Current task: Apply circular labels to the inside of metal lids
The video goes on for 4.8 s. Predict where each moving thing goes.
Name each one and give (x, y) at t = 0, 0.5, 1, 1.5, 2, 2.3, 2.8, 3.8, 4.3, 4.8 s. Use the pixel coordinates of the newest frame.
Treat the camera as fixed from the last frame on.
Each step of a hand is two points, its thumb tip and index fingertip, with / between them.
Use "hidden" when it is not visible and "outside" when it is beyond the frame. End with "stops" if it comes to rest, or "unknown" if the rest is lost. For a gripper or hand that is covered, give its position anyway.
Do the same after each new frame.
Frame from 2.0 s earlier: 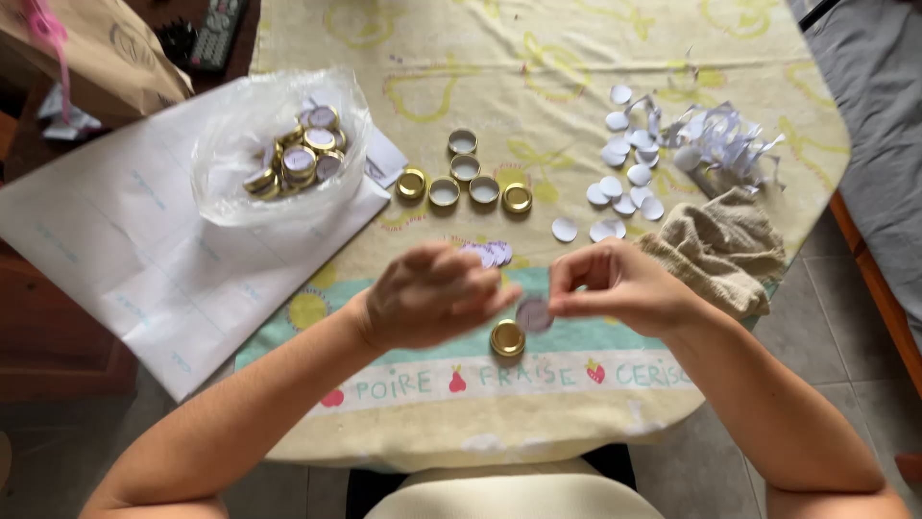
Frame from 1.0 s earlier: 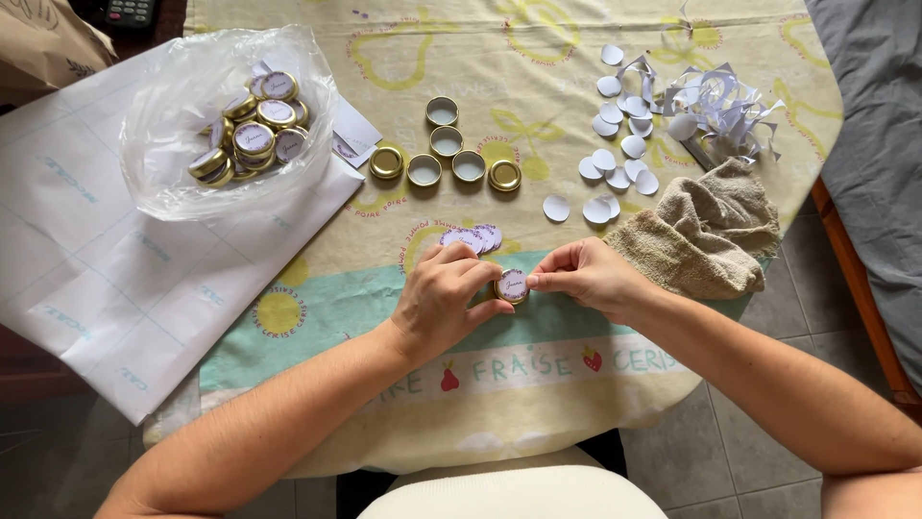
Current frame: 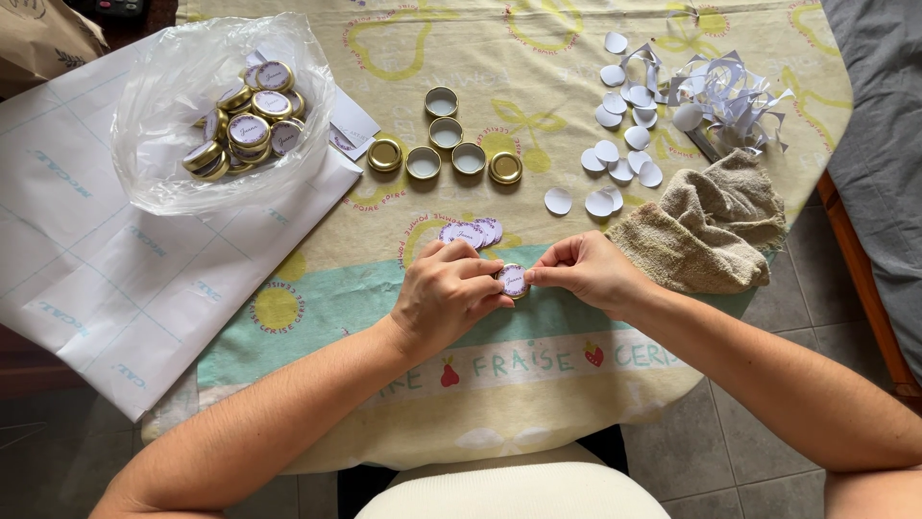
gold metal lid: (511, 283) (512, 282) (514, 284) (511, 287) (510, 286) (510, 287) (510, 286) (484, 243) (490, 259) (493, 270)
round purple printed label: (511, 280) (513, 281) (514, 282) (511, 286) (510, 286) (509, 285) (512, 286) (487, 243) (493, 259) (496, 269)
left hand: (515, 293)/(497, 291) (515, 293)/(496, 293) (507, 296)/(496, 283) (511, 301)/(496, 262) (510, 304)/(498, 258) (508, 305)/(498, 262) (509, 305)/(500, 259) (469, 250)/(471, 248) (477, 261)/(472, 270) (485, 276)/(477, 288)
right hand: (524, 279)/(530, 277) (526, 282)/(530, 279) (546, 279)/(545, 277) (548, 302)/(525, 291) (540, 299)/(513, 293) (531, 300)/(510, 296) (539, 290)/(541, 289) (503, 238)/(477, 216) (490, 262)/(475, 240) (490, 275)/(478, 254)

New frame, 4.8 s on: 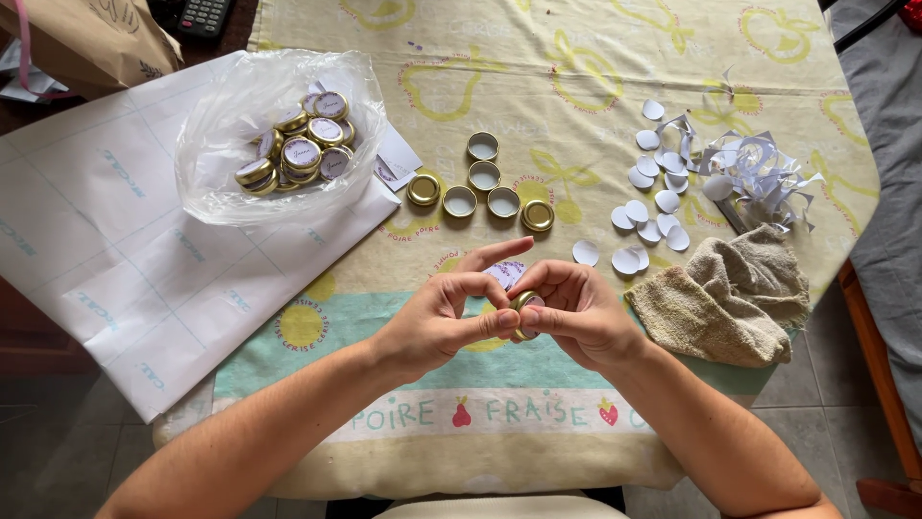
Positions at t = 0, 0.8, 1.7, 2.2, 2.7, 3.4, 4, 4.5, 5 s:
gold metal lid: (527, 314) (527, 309) (512, 288) (526, 291) (529, 291) (529, 292) (530, 291) (530, 298) (523, 288)
round purple printed label: (530, 314) (531, 309) (512, 289) (527, 291) (532, 292) (532, 292) (532, 291) (533, 298) (525, 288)
left hand: (523, 321)/(512, 331) (523, 312)/(513, 315) (515, 293)/(511, 262) (506, 287)/(512, 278) (512, 300)/(519, 288) (521, 312)/(520, 304) (520, 309)/(518, 305) (524, 315)/(521, 313) (504, 292)/(509, 270)
right hand: (522, 318)/(511, 296) (529, 307)/(511, 287) (525, 312)/(521, 266) (536, 303)/(531, 268) (541, 278)/(527, 258) (534, 286)/(514, 268) (527, 298)/(509, 269) (527, 302)/(518, 279) (546, 273)/(520, 264)

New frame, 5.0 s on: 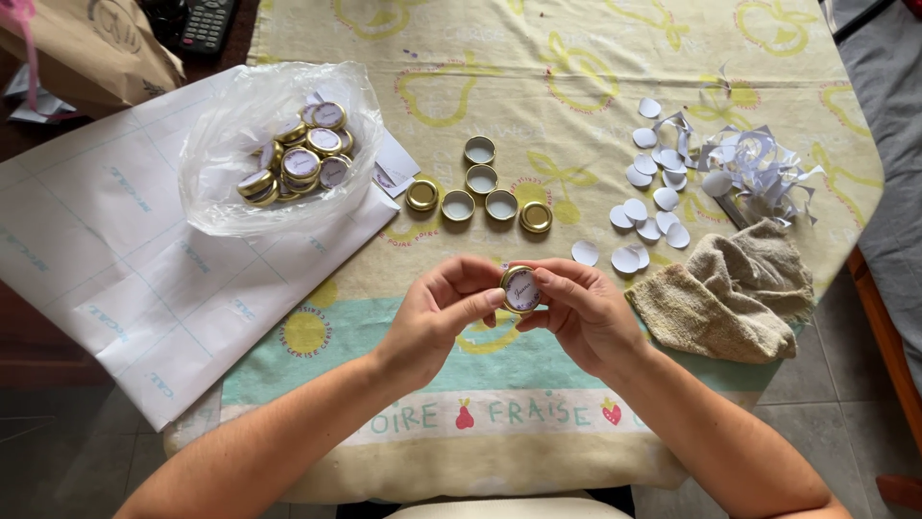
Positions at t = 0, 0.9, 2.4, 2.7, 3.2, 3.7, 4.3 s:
gold metal lid: (520, 290) (514, 292) (512, 315) (516, 318) (522, 317) (520, 306) (521, 304)
round purple printed label: (521, 290) (515, 292) (518, 314) (520, 316) (527, 318) (523, 306) (524, 304)
left hand: (501, 294)/(505, 272) (522, 324)/(513, 261) (530, 342)/(522, 287) (531, 340)/(524, 291) (534, 344)/(527, 293) (531, 343)/(519, 281) (533, 338)/(525, 280)
right hand: (542, 274)/(517, 266) (536, 277)/(518, 265) (522, 312)/(518, 312) (518, 315)/(520, 314) (533, 280)/(528, 318) (537, 286)/(514, 295) (533, 295)/(526, 305)

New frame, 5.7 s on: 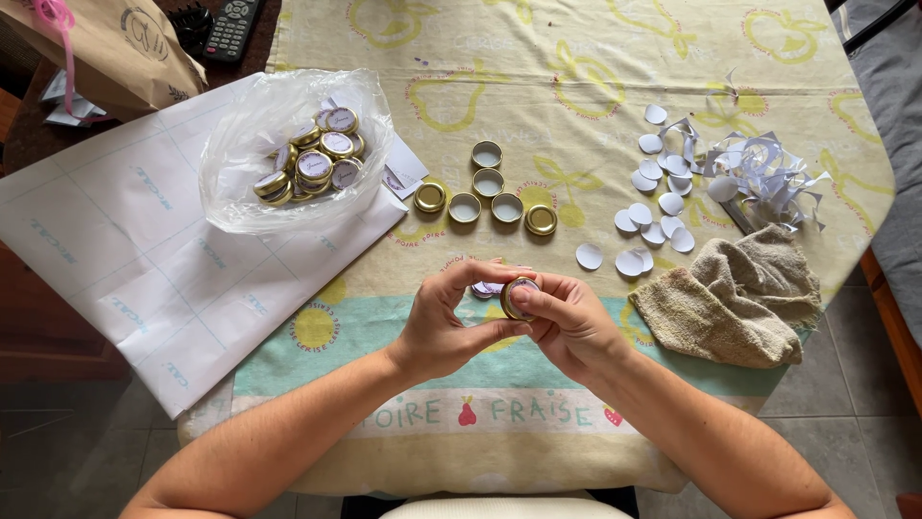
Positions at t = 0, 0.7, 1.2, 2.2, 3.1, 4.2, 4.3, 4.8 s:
gold metal lid: (520, 298) (514, 287) (507, 293) (352, 145) stops
round purple printed label: (521, 298) (515, 287) (507, 293) (352, 142) stops
beige cloth rag: (730, 300) (730, 300) (730, 300) (730, 300) (730, 300) (762, 286) (766, 294) (749, 292)
left hand: (530, 330)/(517, 279) (522, 325)/(522, 254) (520, 313)/(514, 269) (318, 144)/(300, 123) (474, 256)/(478, 232) (654, 222)/(697, 267) (650, 224)/(709, 280) (641, 228)/(685, 283)
right hand: (513, 290)/(522, 301) (542, 276)/(522, 285) (533, 283)/(517, 288) (594, 238)/(592, 211) (534, 235)/(557, 187) (671, 327)/(675, 276) (665, 348)/(662, 296) (662, 351)/(666, 303)

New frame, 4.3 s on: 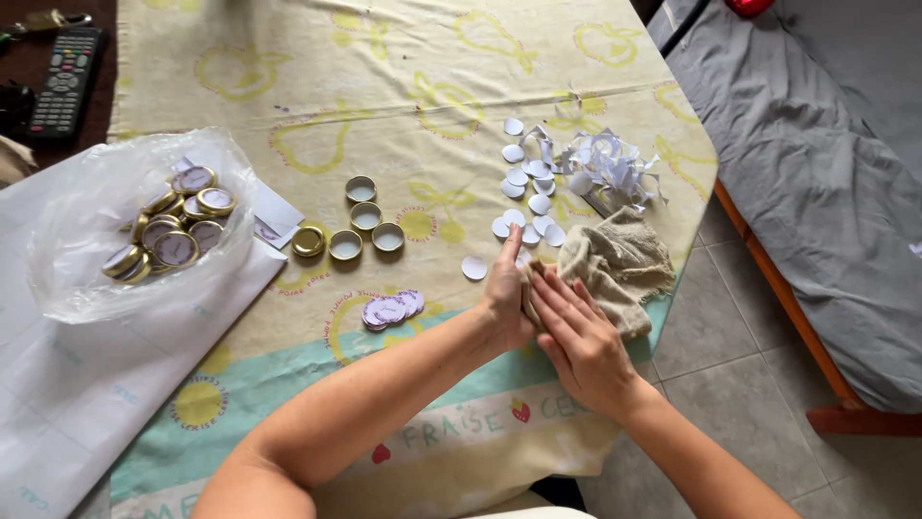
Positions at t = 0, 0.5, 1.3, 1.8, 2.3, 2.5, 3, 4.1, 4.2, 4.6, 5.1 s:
beige cloth rag: (611, 270) (601, 271) (583, 280) stops
round purple printed label: hidden hidden hidden hidden (382, 310) (383, 310) (391, 329) (388, 365) stops
left hand: (512, 226)/(577, 265) (510, 230)/(562, 272) (319, 387)/(346, 364) (355, 295)/(352, 284) (371, 317)/(373, 302) (366, 311)/(373, 307) (390, 355)/(380, 313) (388, 386)/(387, 356) stops
right hand: (538, 337)/(527, 290) (539, 341)/(533, 296) (415, 408)/(415, 397) (381, 325)/(380, 298) (387, 322)/(373, 283) (384, 319)/(371, 298) (406, 321)/(408, 311) (399, 370)/(392, 359) stops

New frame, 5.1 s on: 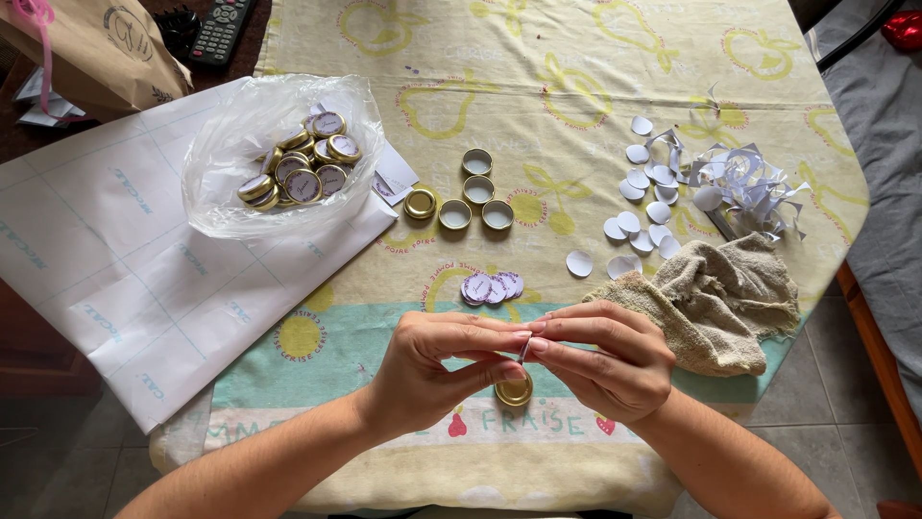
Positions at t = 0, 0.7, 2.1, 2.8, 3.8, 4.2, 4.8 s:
left hand: (518, 373)/(526, 341) (517, 376)/(525, 341) (517, 379)/(522, 344) (512, 377)/(525, 354) (517, 383)/(527, 361) stops
right hand: (538, 356)/(535, 346) (537, 358)/(533, 349) (534, 360)/(530, 350) (538, 363)/(542, 353) (536, 371)/(533, 365) (540, 374)/(532, 365) (545, 377)/(532, 365)

